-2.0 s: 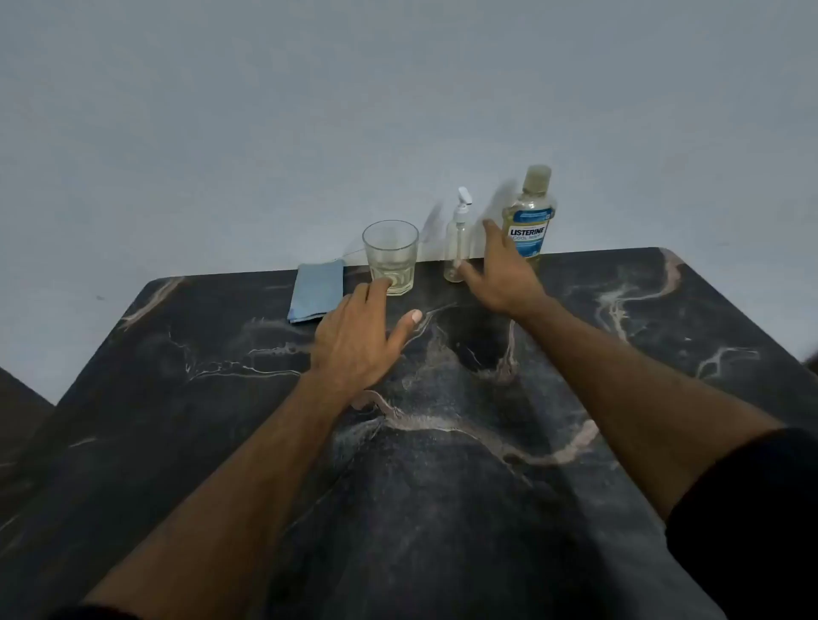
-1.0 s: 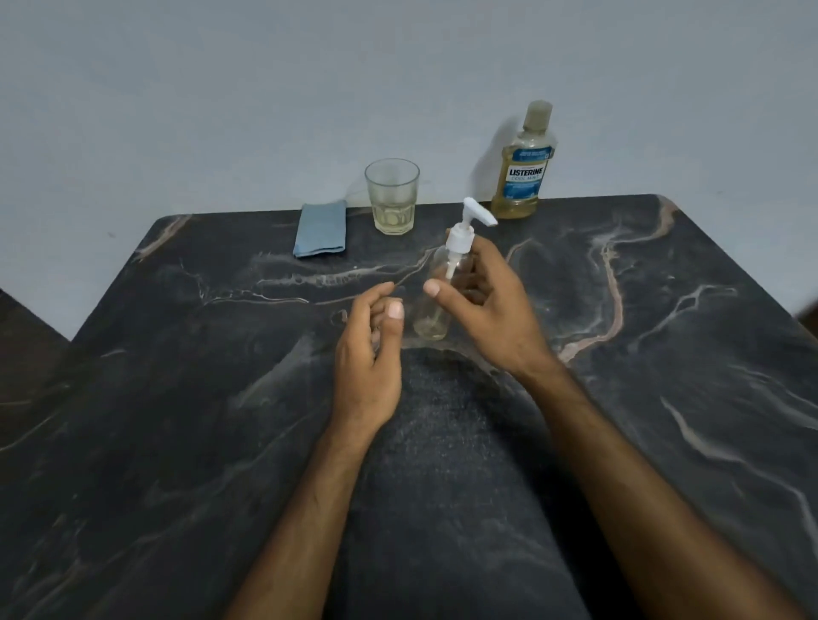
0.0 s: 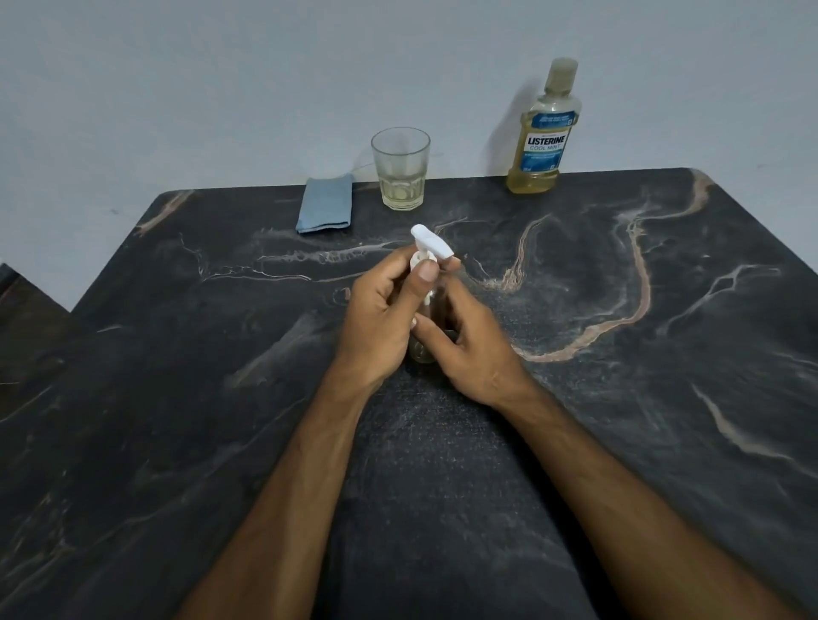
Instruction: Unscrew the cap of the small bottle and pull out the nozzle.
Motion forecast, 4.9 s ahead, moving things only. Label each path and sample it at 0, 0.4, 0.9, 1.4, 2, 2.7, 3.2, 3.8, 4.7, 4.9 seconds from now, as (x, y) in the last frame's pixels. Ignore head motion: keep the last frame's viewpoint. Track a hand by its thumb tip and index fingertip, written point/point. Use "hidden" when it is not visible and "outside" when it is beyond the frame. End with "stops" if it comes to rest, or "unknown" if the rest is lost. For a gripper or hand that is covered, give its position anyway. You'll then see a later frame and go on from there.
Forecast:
white pump nozzle with tube: (426, 260) (421, 266) (425, 267) (423, 268) (423, 264) (422, 265) (418, 254) (355, 106) (337, 284) (339, 287)
left hand: (430, 261)/(451, 254) (435, 266)/(436, 255) (414, 268)/(441, 251) (411, 261)/(438, 247) (430, 278)/(431, 249) (412, 270)/(438, 248) (428, 276)/(414, 237) (381, 117)/(341, 75) (356, 291)/(332, 276) (361, 293)/(335, 278)
right hand: (410, 311)/(414, 270) (405, 315)/(412, 277) (400, 315)/(411, 275) (401, 314)/(410, 275) (401, 315)/(412, 267) (401, 313)/(410, 279) (399, 316)/(408, 284) (399, 315)/(407, 281) (397, 318)/(406, 281) (389, 329)/(408, 285)

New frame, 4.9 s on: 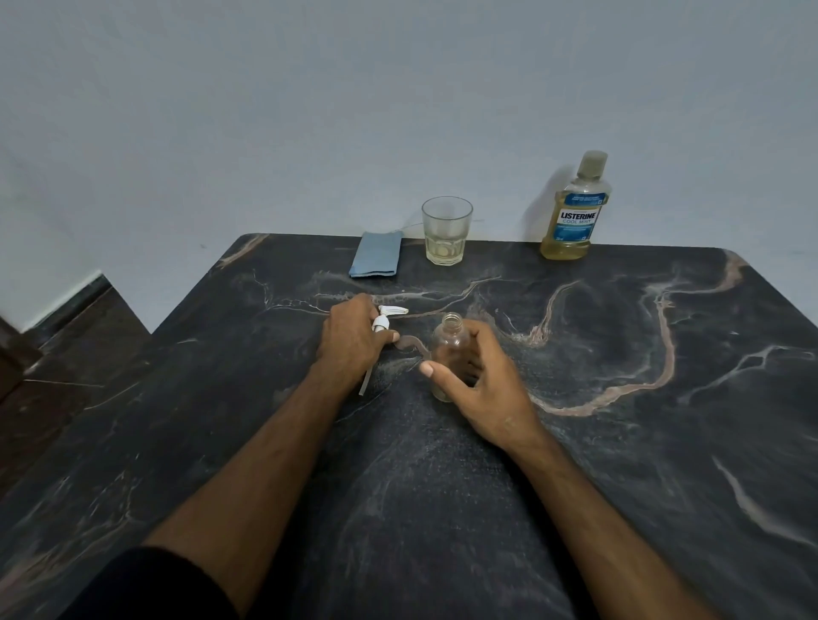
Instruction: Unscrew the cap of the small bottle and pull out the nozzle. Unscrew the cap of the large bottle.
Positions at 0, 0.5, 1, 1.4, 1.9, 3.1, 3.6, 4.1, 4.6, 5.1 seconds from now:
large Listerine bottle: (576, 217) (576, 217) (576, 217) (576, 217) (576, 217) (582, 219) (626, 304) (606, 436) (593, 448) (587, 443)
translucent Listerine bottle cap: (592, 164) (592, 164) (592, 164) (592, 164) (592, 164) (608, 156) (693, 210) (664, 365) (648, 376) (667, 394)
left hand: (399, 333)/(378, 318) (401, 334)/(378, 316) (403, 333)/(374, 316) (399, 296)/(385, 294) (481, 262)/(476, 251) (527, 226)/(517, 206) (601, 307)/(581, 250) (624, 470)/(597, 405) (622, 467)/(596, 421) (607, 472)/(590, 430)
right hand: (421, 365)/(441, 329) (419, 369)/(441, 329) (431, 358)/(451, 314) (487, 330)/(477, 307) (547, 266)/(566, 254) (564, 194)/(606, 172) (599, 267)/(649, 236) (568, 417)/(627, 369) (596, 372)/(641, 331) (573, 338)/(577, 345)

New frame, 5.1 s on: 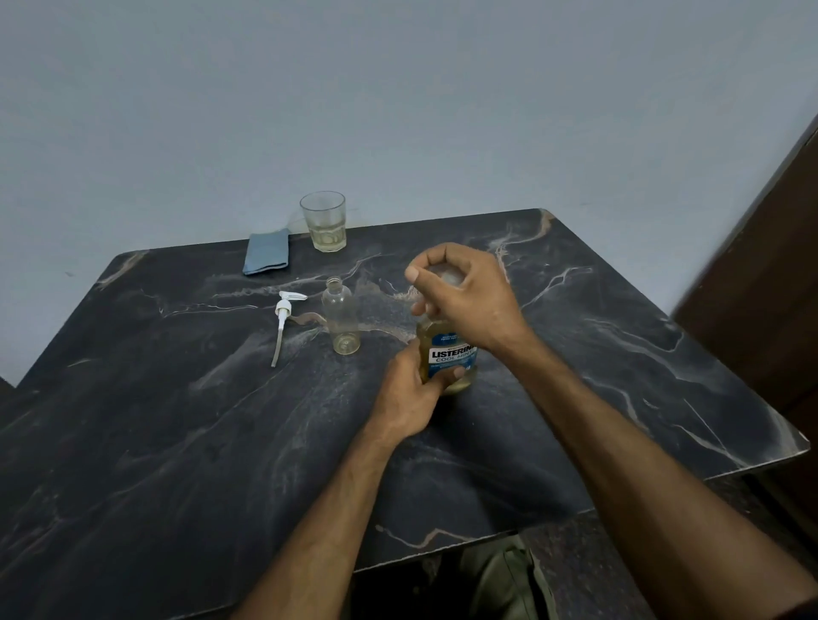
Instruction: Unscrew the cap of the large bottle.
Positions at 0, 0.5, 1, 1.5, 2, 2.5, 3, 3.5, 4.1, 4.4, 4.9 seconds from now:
right hand: (409, 268)/(414, 273) (416, 276)/(428, 269) (407, 274)/(427, 288) (409, 291)/(420, 298) (412, 293)/(428, 284) (433, 289)/(442, 269) (430, 287)/(445, 251) (431, 290)/(437, 260) (446, 292)/(430, 275) (430, 294)/(440, 263) (426, 292)/(442, 260)

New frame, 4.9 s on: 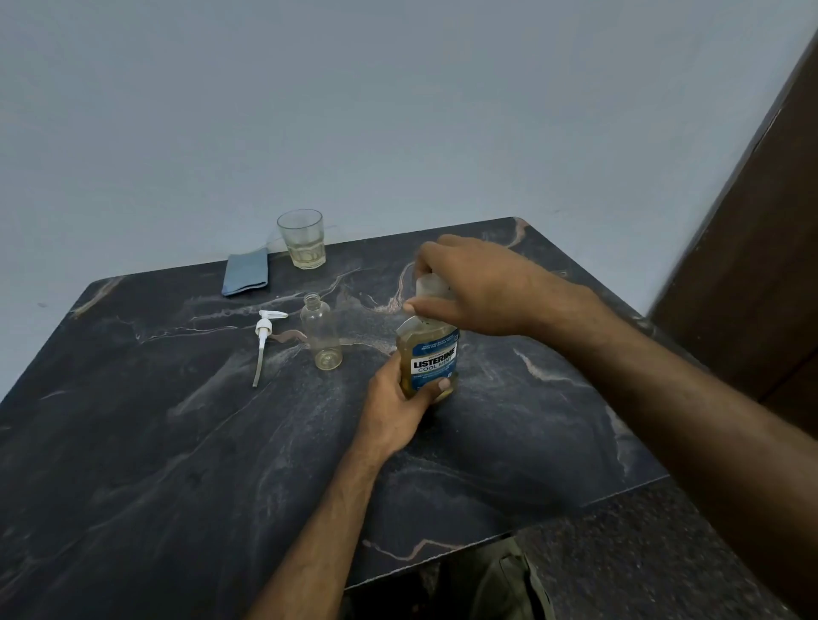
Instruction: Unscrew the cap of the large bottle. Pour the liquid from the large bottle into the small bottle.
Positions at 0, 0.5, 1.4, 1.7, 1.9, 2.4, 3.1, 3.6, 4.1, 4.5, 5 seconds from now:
translucent Listerine bottle cap: (431, 289) (431, 292) (445, 259) (503, 229) (503, 258) (516, 311) stops
left hand: (447, 379)/(432, 351) (447, 379)/(432, 351) (444, 381)/(427, 351) (443, 382)/(426, 351) (443, 380)/(426, 349) (444, 382)/(428, 353) (444, 382)/(427, 353) (444, 384)/(427, 351) (418, 385)/(398, 348) (298, 344)/(284, 333) (332, 332)/(304, 306)
right hand: (401, 303)/(416, 271) (411, 308)/(411, 282) (421, 269)/(439, 249) (481, 221)/(476, 217) (492, 257)/(508, 247) (507, 311)/(521, 290) (515, 323)/(526, 304) (509, 326)/(535, 294) (443, 380)/(461, 326) (421, 371)/(433, 328) (414, 365)/(418, 332)

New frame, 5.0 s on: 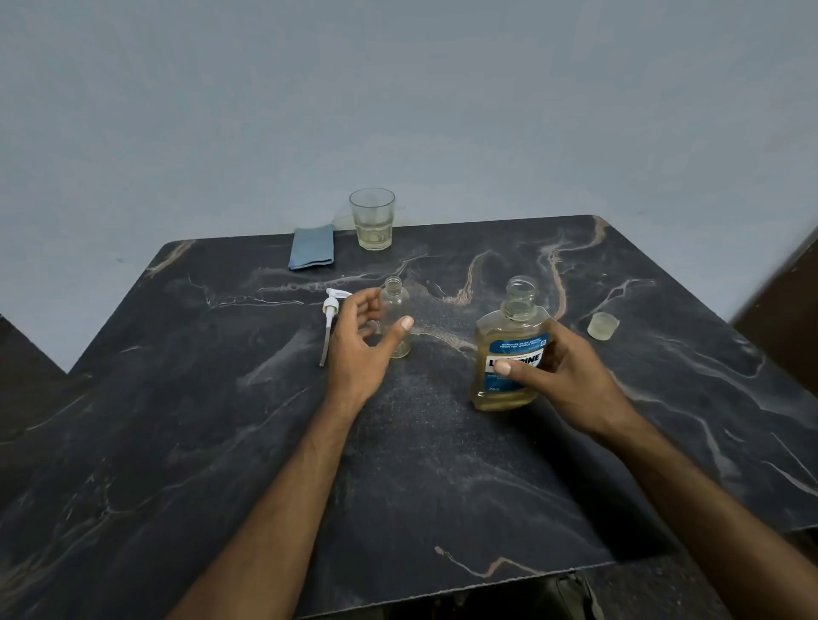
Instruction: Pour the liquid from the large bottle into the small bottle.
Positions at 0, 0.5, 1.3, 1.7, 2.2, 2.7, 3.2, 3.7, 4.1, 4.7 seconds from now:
large Listerine bottle: (511, 355) (506, 349) (476, 302) (474, 294) (471, 285) (474, 280) (476, 278) (480, 273) (483, 264) (485, 258)
left hand: (408, 320)/(380, 290) (414, 333)/(392, 301) (414, 335)/(398, 307) stops
right hand: (502, 367)/(503, 331) (498, 361)/(501, 323) (467, 321)/(477, 288) (468, 315)/(474, 282) (467, 308)/(471, 270) (470, 301)/(475, 266) (472, 298)/(477, 263) (475, 293)/(480, 257) (480, 286)/(484, 252) (481, 279)/(486, 243)

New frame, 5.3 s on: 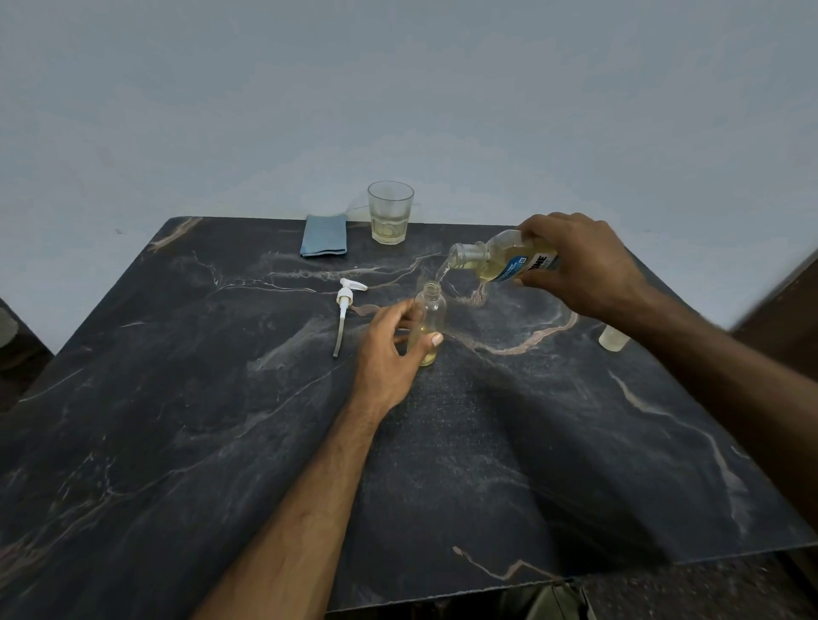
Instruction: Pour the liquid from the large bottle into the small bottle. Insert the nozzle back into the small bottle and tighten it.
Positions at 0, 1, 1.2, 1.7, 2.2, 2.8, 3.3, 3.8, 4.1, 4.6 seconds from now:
large Listerine bottle: (523, 256) (523, 253) (521, 254) (504, 281) (543, 304) stops
left hand: (437, 334)/(420, 302) (437, 335)/(424, 305) (437, 334)/(424, 306) (437, 334)/(421, 301) (435, 336)/(415, 300) (435, 337)/(420, 303) (439, 324)/(425, 303) (414, 310)/(418, 305) (408, 306)/(419, 305) (402, 311)/(407, 304)
right hand: (514, 277)/(519, 240) (518, 275)/(520, 235) (516, 274)/(518, 235) (494, 305)/(506, 272) (530, 307)/(538, 284) (535, 321)/(538, 294) (537, 349)/(565, 341) (416, 349)/(450, 303) (407, 343)/(433, 306) (411, 344)/(433, 311)

